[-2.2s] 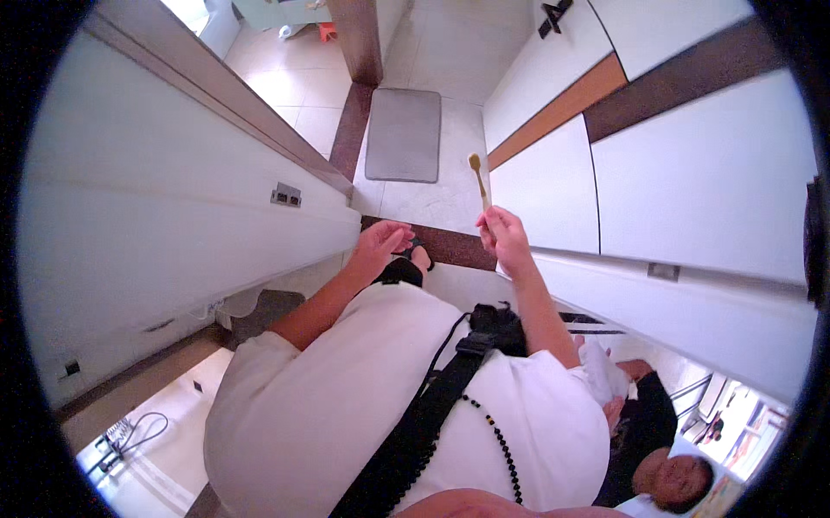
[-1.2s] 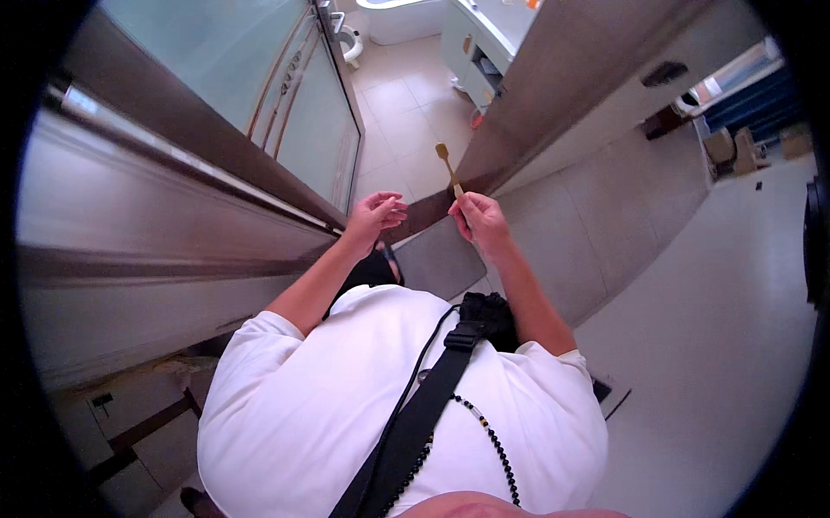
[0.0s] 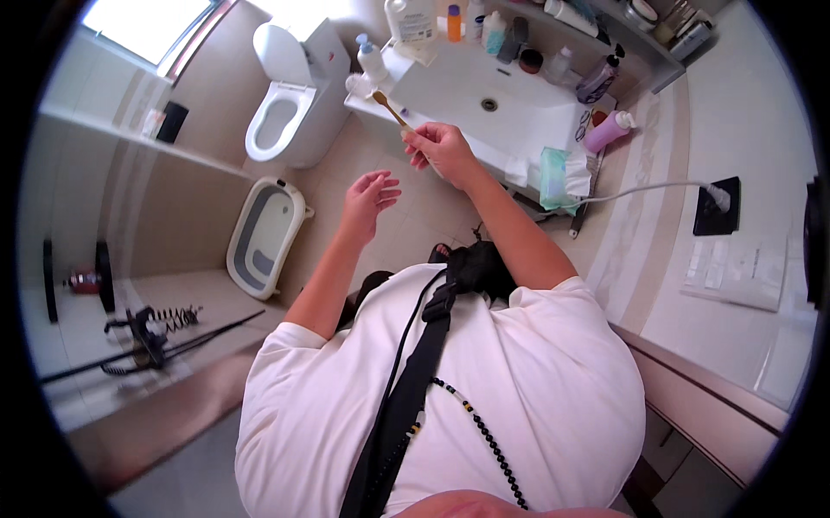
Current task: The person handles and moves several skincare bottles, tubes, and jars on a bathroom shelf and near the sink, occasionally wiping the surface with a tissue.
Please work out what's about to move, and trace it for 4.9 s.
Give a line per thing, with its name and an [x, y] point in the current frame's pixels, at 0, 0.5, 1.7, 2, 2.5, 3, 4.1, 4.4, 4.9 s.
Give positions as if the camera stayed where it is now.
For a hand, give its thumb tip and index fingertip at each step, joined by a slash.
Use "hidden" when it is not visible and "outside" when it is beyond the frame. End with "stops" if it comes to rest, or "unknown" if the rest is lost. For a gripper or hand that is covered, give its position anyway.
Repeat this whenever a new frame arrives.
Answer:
yellow toothbrush: [399, 120] [492, 55] [392, 61] [393, 64] [393, 57] stops
white tissue: [577, 176] [577, 176] [577, 176] [577, 176] [577, 176] [577, 176] [517, 113] [482, 100] [443, 92]
left hand: [383, 175]/[389, 172] [398, 115]/[403, 116] [340, 100]/[345, 103] [336, 102]/[341, 105] [353, 86]/[360, 89] [405, 81]/[411, 87] [473, 107]/[482, 114] [470, 98]/[481, 103] [436, 96]/[441, 96]
right hand: [408, 135]/[409, 143] [496, 81]/[491, 87] [392, 80]/[401, 78] [392, 81]/[401, 76] [401, 76]/[408, 74] [505, 121]/[505, 128] [533, 119]/[538, 114] [500, 110]/[505, 107] [458, 114]/[458, 110]

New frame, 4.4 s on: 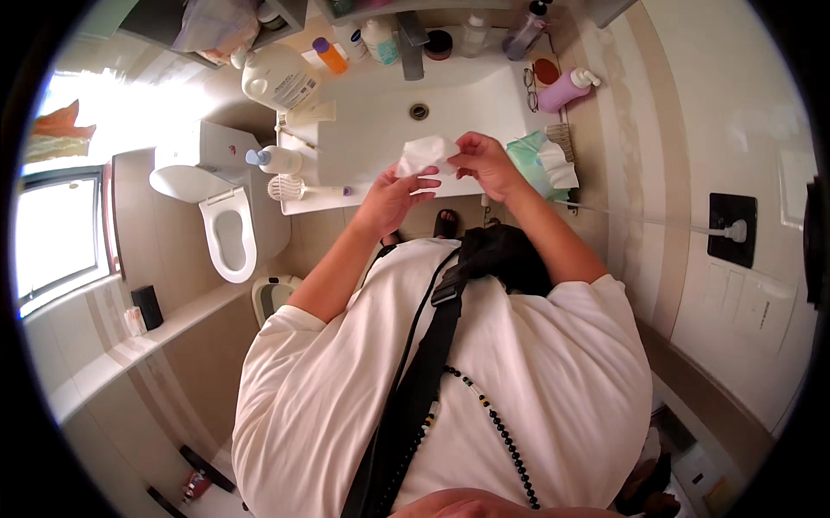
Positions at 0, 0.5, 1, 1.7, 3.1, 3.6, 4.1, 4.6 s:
white tissue: [427, 157] [380, 171] [392, 183] [426, 193] [377, 134] [494, 97] [528, 151] [526, 132]
left hand: [415, 169]/[427, 162] [376, 179]/[379, 173] [386, 198]/[390, 197] [376, 203]/[384, 196] [331, 199]/[337, 189] [344, 183]/[352, 175] [357, 170]/[367, 167] [345, 172]/[355, 171]
right hand: [452, 160]/[454, 150] [411, 187]/[407, 181] [409, 193]/[403, 172] [434, 197]/[441, 193] [390, 133]/[396, 127] [490, 92]/[495, 90] [529, 163]/[528, 165] [522, 139]/[524, 141]

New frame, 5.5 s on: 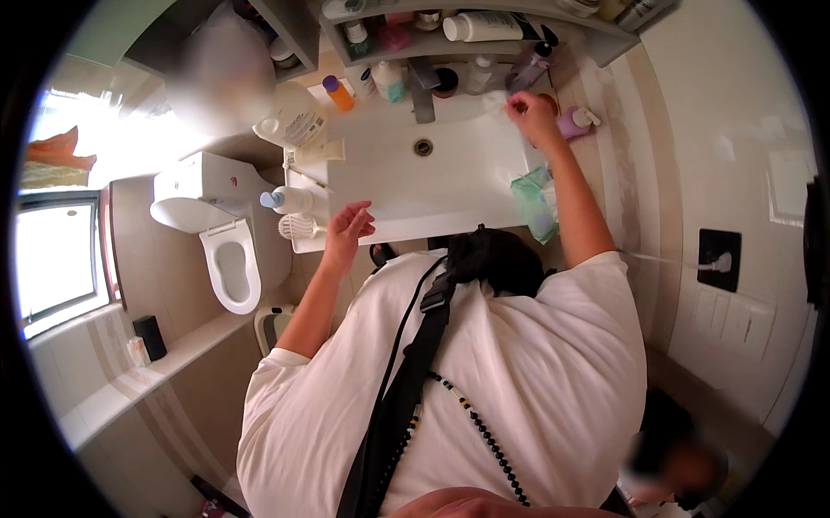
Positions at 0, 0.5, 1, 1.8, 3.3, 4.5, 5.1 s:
white tissue: [498, 105] [421, 193] [465, 208] [493, 221] [500, 243] [482, 199] [478, 211]
left hand: [363, 210]/[370, 204] [342, 226]/[348, 220] [354, 220]/[361, 217] [357, 215]/[365, 211] [407, 219]/[415, 216] [364, 213]/[371, 208] [345, 223]/[354, 219]
right hand: [506, 107]/[510, 105] [426, 188]/[429, 185] [471, 211]/[475, 209] [499, 220]/[503, 220] [500, 242]/[505, 238] [481, 200]/[486, 194] [480, 213]/[484, 208]

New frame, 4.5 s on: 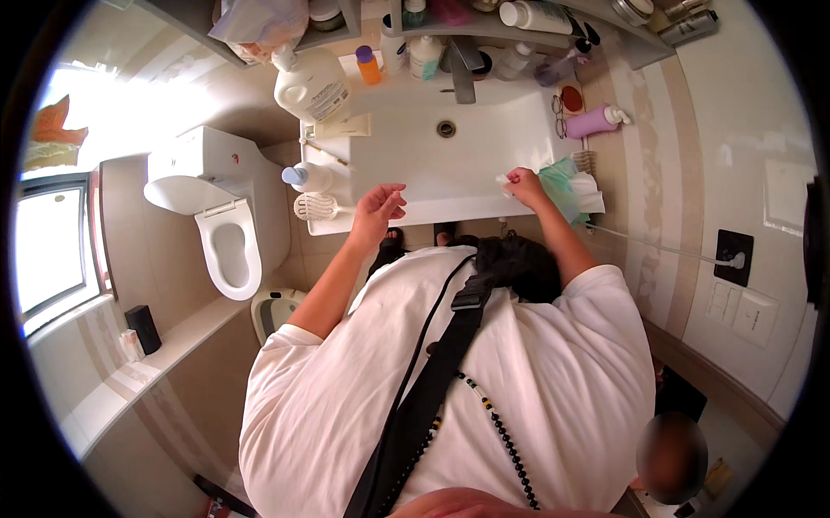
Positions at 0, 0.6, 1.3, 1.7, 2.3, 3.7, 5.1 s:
white tissue: [504, 184] [500, 196] [501, 218] [499, 206] [513, 224] [617, 410] [593, 493]
left hand: [397, 194]/[403, 189] [375, 204]/[383, 199] [373, 211]/[381, 207] [372, 211]/[380, 207] [409, 219]/[417, 218] [653, 408]/[649, 408] [607, 488]/[602, 487]
right hand: [504, 185]/[508, 180] [502, 198]/[505, 193] [503, 217]/[508, 212] [500, 204]/[506, 201] [517, 228]/[520, 227] [619, 413]/[616, 411] [593, 495]/[590, 494]

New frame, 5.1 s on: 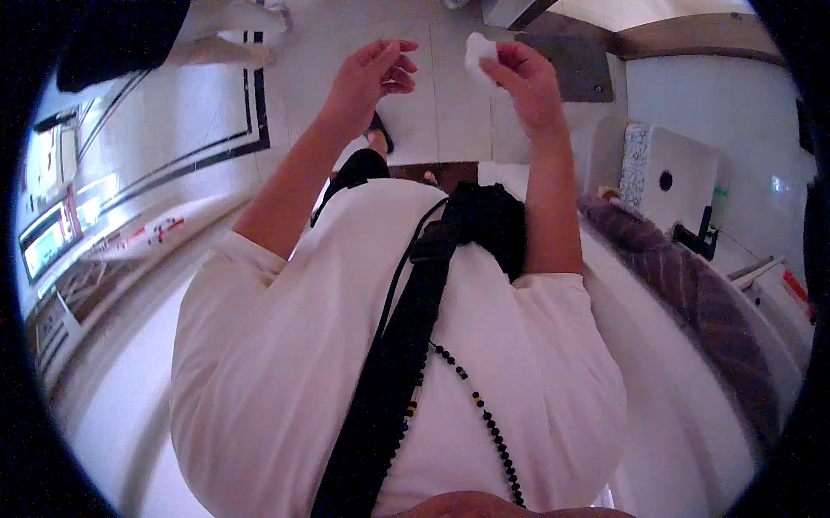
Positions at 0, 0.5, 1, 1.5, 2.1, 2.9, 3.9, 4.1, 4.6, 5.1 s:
white tissue: [480, 58] outside outside outside hidden hidden hidden hidden hidden hidden
left hand: [392, 45]/[414, 50] outside outside outside outside [405, 65]/[402, 77] [510, 419]/[505, 417] [544, 423]/[540, 421] [593, 417]/[590, 416] [592, 432]/[588, 429]
right hand: [486, 61]/[486, 52] outside outside outside outside [399, 145]/[401, 142] [490, 408]/[490, 403] [530, 420]/[529, 414] [576, 395]/[574, 390] [559, 410]/[558, 407]

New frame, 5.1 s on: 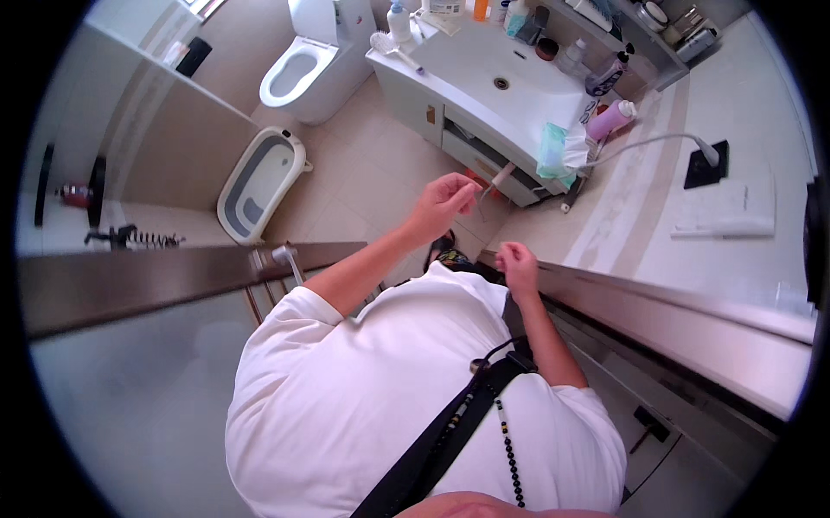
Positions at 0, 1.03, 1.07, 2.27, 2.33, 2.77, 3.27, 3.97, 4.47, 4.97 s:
left hand: [472, 190]/[478, 194] [449, 4]/[455, 12] outside/[459, 2] outside outside outside outside outside outside outside
right hand: [504, 247]/[502, 249] [487, 2]/[487, 8] outside/[490, 3] outside outside outside outside outside outside outside

